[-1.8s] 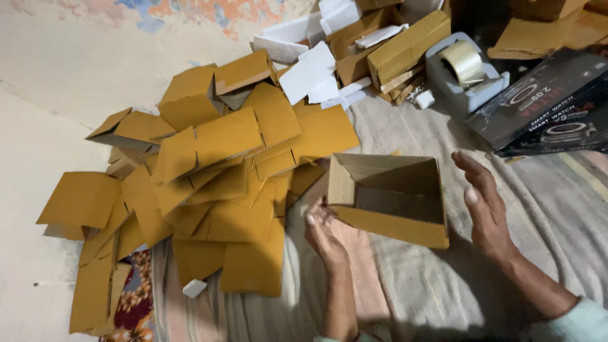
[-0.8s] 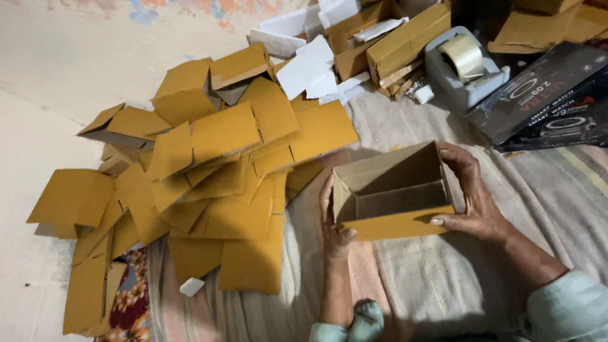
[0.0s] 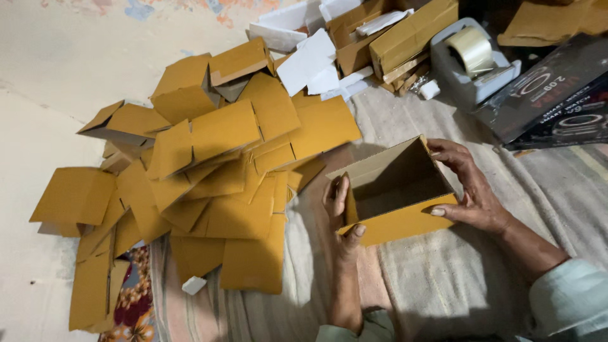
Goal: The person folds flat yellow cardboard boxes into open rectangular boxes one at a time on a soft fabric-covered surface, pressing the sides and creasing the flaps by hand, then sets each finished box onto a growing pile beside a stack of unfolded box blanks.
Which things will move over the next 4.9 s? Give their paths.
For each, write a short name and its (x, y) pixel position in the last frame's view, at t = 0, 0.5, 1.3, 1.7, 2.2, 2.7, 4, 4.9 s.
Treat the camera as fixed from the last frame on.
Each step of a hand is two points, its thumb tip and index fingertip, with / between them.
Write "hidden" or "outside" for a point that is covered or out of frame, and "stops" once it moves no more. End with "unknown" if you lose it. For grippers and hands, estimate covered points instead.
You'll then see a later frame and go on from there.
yellow cardboard box: (395, 193) (407, 198) (402, 204) (399, 205) (402, 204) (409, 205) stops
left hand: (361, 227)/(344, 183) (373, 233)/(358, 192) (355, 222)/(346, 197) (363, 220)/(329, 185) (380, 235)/(353, 194) (384, 212)/(356, 185) (372, 178)/(355, 171) (364, 180)/(362, 183)
right hand: (434, 210)/(435, 153) (452, 224)/(441, 174) (448, 199)/(438, 173) (439, 183)/(443, 145) (388, 210)/(395, 163) (415, 188)/(418, 155) (411, 185)/(419, 164) (410, 181)/(409, 171)

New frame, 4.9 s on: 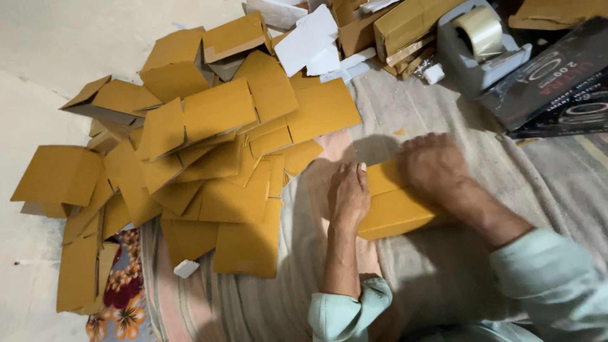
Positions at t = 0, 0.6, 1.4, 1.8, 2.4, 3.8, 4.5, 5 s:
left hand: (362, 167)/(359, 170) (361, 169)/(360, 171) (361, 174)/(356, 155) (408, 234)/(382, 170) (406, 234)/(370, 180) (375, 184)/(355, 161) (379, 177)/(369, 163) (370, 172)/(365, 173)
right hand: (408, 169)/(408, 159) (408, 157)/(424, 155) (386, 189)/(388, 157) (405, 210)/(391, 166) (434, 205)/(418, 158) (421, 168)/(429, 133) (408, 168)/(417, 144) (406, 167)/(404, 139)

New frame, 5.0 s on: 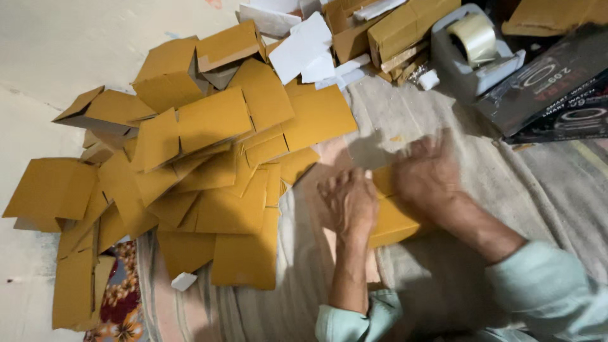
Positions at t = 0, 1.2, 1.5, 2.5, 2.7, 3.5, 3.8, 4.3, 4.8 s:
left hand: (367, 177)/(362, 177) (371, 185)/(366, 172) (407, 256)/(375, 199) (393, 214)/(364, 187) (379, 192)/(359, 172) (379, 172)/(358, 168) (377, 169)/(353, 167) (371, 176)/(368, 170) (357, 181)/(344, 170)
right hand: (403, 172)/(401, 143) (391, 203)/(390, 167) (401, 242)/(380, 183) (417, 216)/(420, 163) (421, 188)/(427, 149) (392, 175)/(407, 149) (396, 173)/(415, 145) (382, 177)/(388, 166) (417, 166)/(423, 141)

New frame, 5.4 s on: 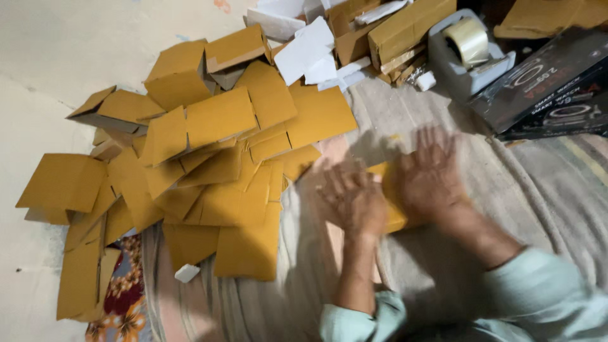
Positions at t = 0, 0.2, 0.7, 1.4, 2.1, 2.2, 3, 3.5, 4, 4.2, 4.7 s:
left hand: (374, 178)/(357, 161) (362, 185)/(344, 164) (359, 184)/(343, 168) (365, 177)/(360, 174) (373, 193)/(364, 168) (379, 200)/(366, 174) (379, 219)/(378, 177) (399, 231)/(375, 185) (356, 190)/(348, 190) (359, 198)/(358, 192) (326, 230)/(326, 193)
right hand: (402, 172)/(404, 145) (414, 173)/(417, 139) (414, 163)/(424, 135) (402, 167)/(402, 158) (400, 190)/(405, 151) (416, 185)/(422, 150) (408, 210)/(394, 173) (432, 207)/(408, 171) (427, 167)/(449, 150) (422, 179)/(437, 170) (455, 194)/(445, 164)

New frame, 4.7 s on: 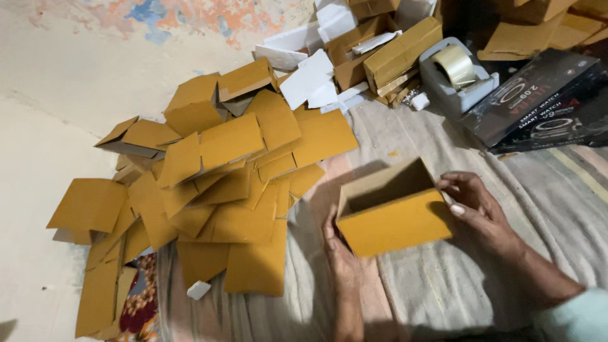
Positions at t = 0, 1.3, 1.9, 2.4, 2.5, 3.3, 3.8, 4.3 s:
left hand: (330, 244)/(330, 210) (356, 233)/(338, 209) (396, 247)/(373, 194) (398, 231)/(375, 186) (390, 232)/(370, 202) (374, 249)/(358, 236) (365, 230)/(345, 215) (369, 226)/(328, 196)
right hand: (454, 206)/(444, 179) (436, 214)/(427, 187) (451, 199)/(442, 184) (420, 242)/(413, 210) (422, 241)/(410, 202) (420, 238)/(410, 203) (424, 212)/(415, 192) (428, 215)/(424, 164)

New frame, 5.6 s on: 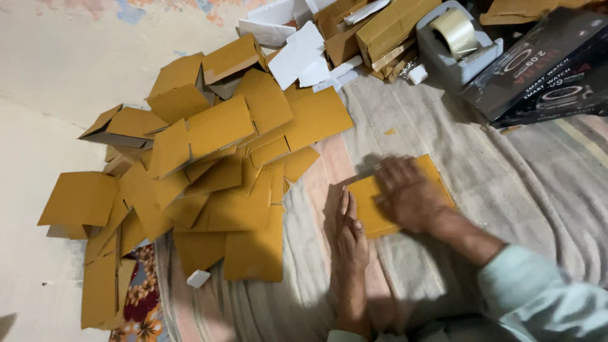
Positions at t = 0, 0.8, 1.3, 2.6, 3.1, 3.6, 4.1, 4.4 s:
yellow cardboard box: (399, 198) (397, 205) (405, 212) (410, 193) (409, 197) (405, 203) (403, 199) (390, 197)
left hand: (355, 220)/(351, 195) (370, 185)/(365, 188) (382, 192)/(375, 193) (411, 233)/(368, 177) (393, 199)/(367, 180) (382, 176)/(378, 183) (380, 182)/(369, 170) (362, 188)/(346, 174)
right hand: (373, 198)/(376, 167) (406, 191)/(407, 162) (407, 190)/(414, 184) (375, 192)/(375, 161) (406, 187)/(410, 157) (402, 180)/(410, 166) (394, 186)/(396, 159) (401, 176)/(405, 149)

